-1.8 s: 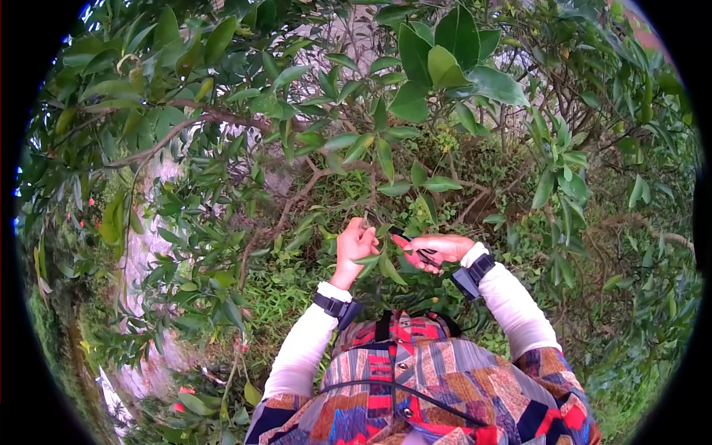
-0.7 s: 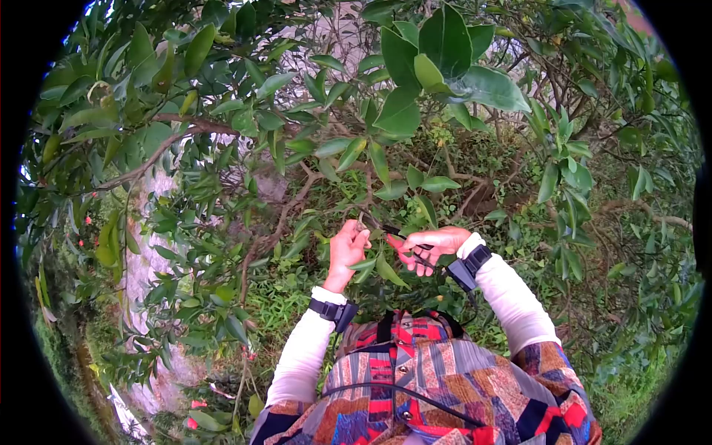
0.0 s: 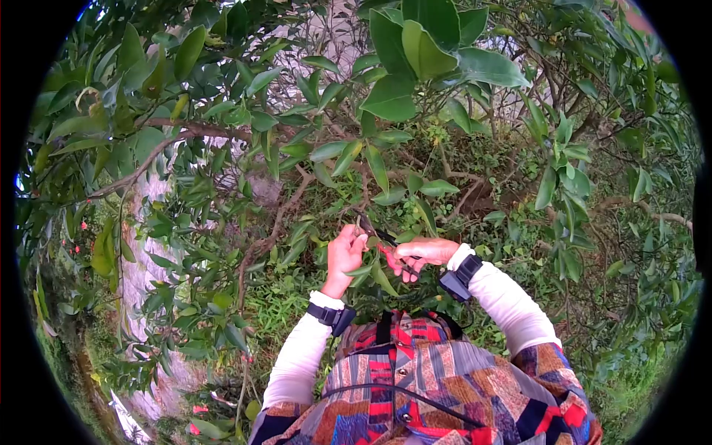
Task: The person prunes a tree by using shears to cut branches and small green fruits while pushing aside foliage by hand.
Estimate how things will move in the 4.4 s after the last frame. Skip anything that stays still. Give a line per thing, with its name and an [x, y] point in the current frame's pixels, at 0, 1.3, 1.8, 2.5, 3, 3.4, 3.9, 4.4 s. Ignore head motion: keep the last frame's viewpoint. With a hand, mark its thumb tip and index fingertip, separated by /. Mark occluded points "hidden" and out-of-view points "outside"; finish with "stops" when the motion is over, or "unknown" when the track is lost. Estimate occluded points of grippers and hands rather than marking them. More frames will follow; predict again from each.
red and black pruning shears: [385, 244] [386, 245] [384, 236] [357, 241] [352, 247] [349, 239] [355, 237] [349, 239]
twig with narrow light-green leaves: [374, 271] [377, 269] [405, 244] stops
small sprig with dark green leaves: hidden hidden [316, 231] [316, 231] [316, 231] [333, 246] [327, 245] [325, 251]
left hand: [363, 232]/[362, 228] [361, 233]/[356, 231] [365, 241]/[358, 240] [326, 249]/[321, 248] [332, 244]/[323, 230] [326, 244]/[333, 251] [319, 245]/[323, 247] [316, 248]/[320, 248]
right hand: [395, 248]/[396, 265] [391, 253]/[403, 265] [396, 256]/[403, 265] [362, 245]/[362, 262] [355, 239]/[353, 262] [351, 237]/[349, 255] [354, 243]/[360, 254] [350, 237]/[352, 254]

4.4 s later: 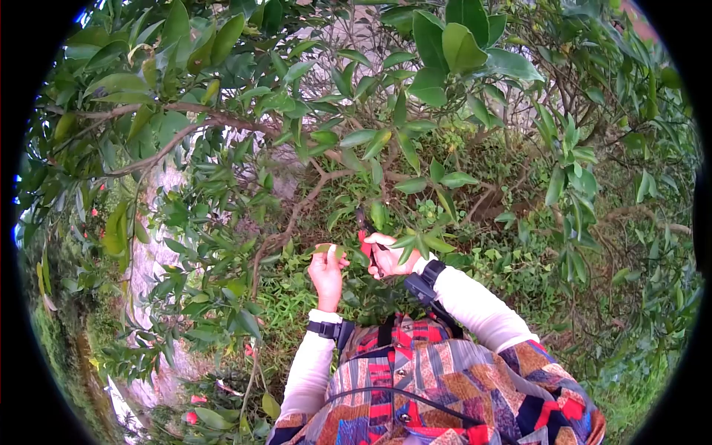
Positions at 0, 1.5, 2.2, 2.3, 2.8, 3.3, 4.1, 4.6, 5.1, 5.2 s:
red and black pruning shears: [365, 237] [373, 239] [370, 237] [373, 237] [375, 238] [371, 247] [432, 267] [427, 274] [432, 267] [431, 264]
small sprig with dark green leaves: [340, 247] [329, 228] [326, 237] [332, 238] [330, 240] [296, 248] hidden hidden hidden hidden
left hand: [331, 244]/[335, 244] [325, 234]/[330, 234] [321, 250]/[327, 249] [321, 249]/[328, 250] [319, 247]/[324, 248] [286, 264]/[294, 265] [379, 246]/[378, 229] [434, 239]/[426, 208] [386, 230]/[382, 231] [388, 229]/[385, 229]
right hand: [366, 235]/[367, 251] [370, 238]/[376, 256] [371, 236]/[375, 249] [373, 236]/[378, 248] [374, 239]/[382, 250] [371, 256]/[378, 270] [431, 253]/[429, 269] [423, 268]/[426, 282] [428, 263]/[430, 277] [427, 259]/[429, 272]

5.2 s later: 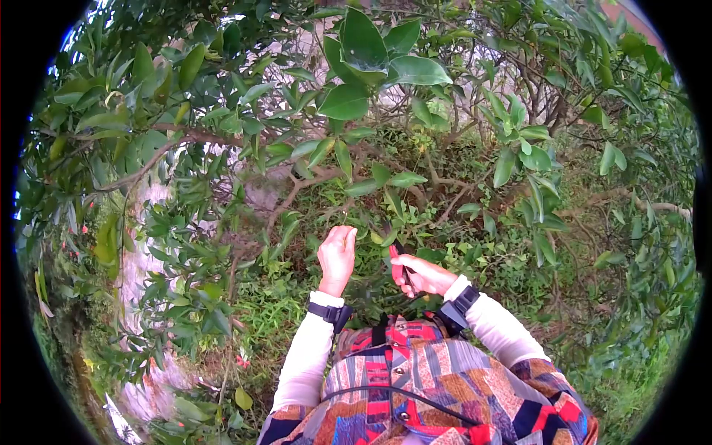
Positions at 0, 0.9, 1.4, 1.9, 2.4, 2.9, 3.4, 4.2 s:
red and black pruning shears: [398, 260] [377, 215] [365, 187] [367, 188] [377, 198] [360, 199] [365, 192] [380, 220]
twig with narrow light-green leaves: [380, 237] [365, 242] [371, 239] [377, 234] [374, 236] [367, 246] [365, 244] [375, 237]
right hand: [394, 256]/[398, 269] [373, 195]/[375, 212] [352, 179]/[362, 196] [364, 180]/[360, 183] [379, 186]/[375, 202] [361, 198]/[362, 215] [364, 190]/[367, 209] [376, 220]/[391, 234]

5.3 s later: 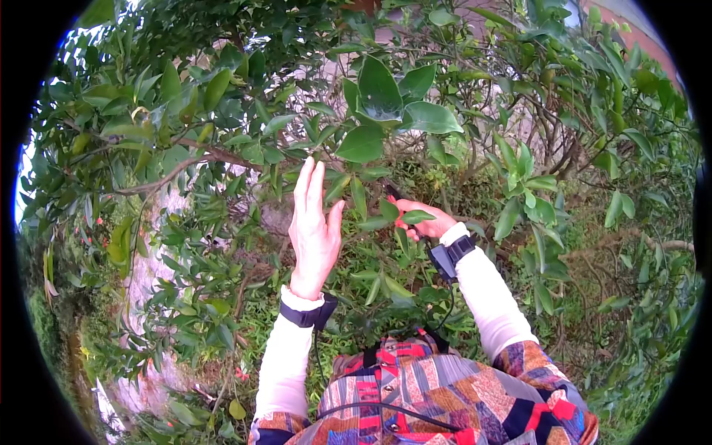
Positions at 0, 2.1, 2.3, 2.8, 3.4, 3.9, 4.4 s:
red and black pruning shears: [396, 205] [382, 208] [381, 208] [380, 210] [381, 207] [385, 208] [386, 211]
branch tipped with broad leaves: [380, 111] [296, 295] [289, 290] [302, 298] [300, 299] [309, 278] [314, 226]
left hand: [338, 202]/[319, 161] [296, 269]/[294, 265] [310, 272]/[310, 270] [309, 276]/[308, 274] [308, 272]/[309, 267] [324, 267]/[322, 263] [325, 256]/[325, 260]
right hand: [400, 198]/[396, 211] [394, 201]/[387, 225] [393, 202]/[384, 226] [388, 209]/[384, 223] [389, 203]/[385, 224] [390, 210]/[392, 224] [389, 208]/[391, 220]

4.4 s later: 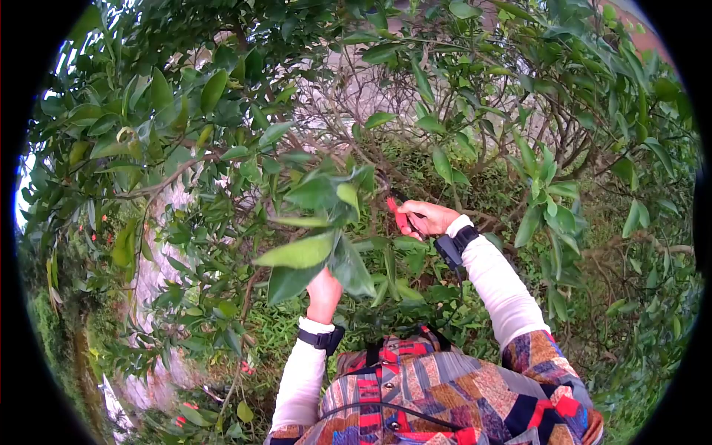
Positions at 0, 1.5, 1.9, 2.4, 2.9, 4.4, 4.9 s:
branch tipped with broad leaves: [323, 228] [285, 272] [298, 270] [300, 269] [306, 268] [304, 264] [306, 261]
left hand: [334, 255]/[333, 259] [313, 260]/[311, 259] [325, 270]/[323, 271] [326, 271]/[325, 266] [331, 271]/[328, 274] [324, 266]/[324, 258] [328, 265]/[327, 259]
right hand: [399, 205]/[401, 217] [401, 203]/[396, 221] [400, 208]/[401, 225] [401, 212]/[404, 225] [401, 212]/[402, 227] [400, 216]/[417, 218] [400, 215]/[419, 214]

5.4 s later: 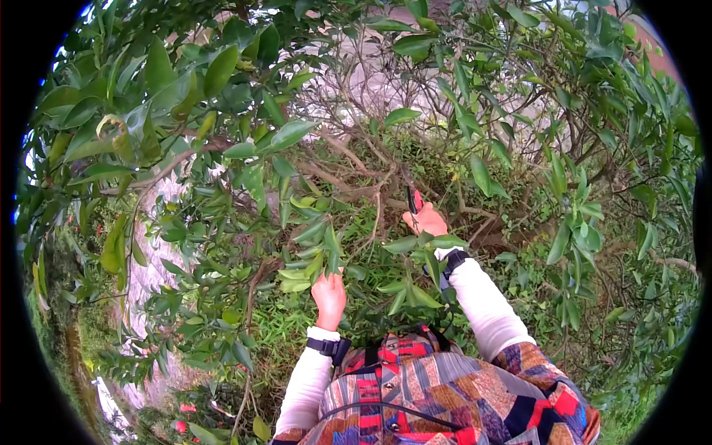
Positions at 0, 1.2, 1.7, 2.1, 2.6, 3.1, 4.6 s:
red and black pruning shears: [414, 198] [412, 203] [424, 181] [420, 170] [419, 169] [418, 167] hidden
branch tipped with broad leaves: [311, 265] [312, 266] [313, 264] [313, 264] [313, 265] [314, 266] [449, 197]
left hand: [336, 270]/[339, 267] [339, 271]/[339, 266] [340, 269]/[340, 262] [340, 268]/[339, 263] [341, 269]/[339, 261] [342, 269]/[340, 260] [395, 311]/[404, 304]
right hand: [406, 212]/[425, 208] [408, 213]/[410, 220] [424, 196]/[438, 187] [424, 185]/[440, 173] [421, 184]/[439, 174] [422, 179]/[440, 168] [436, 227]/[430, 220]

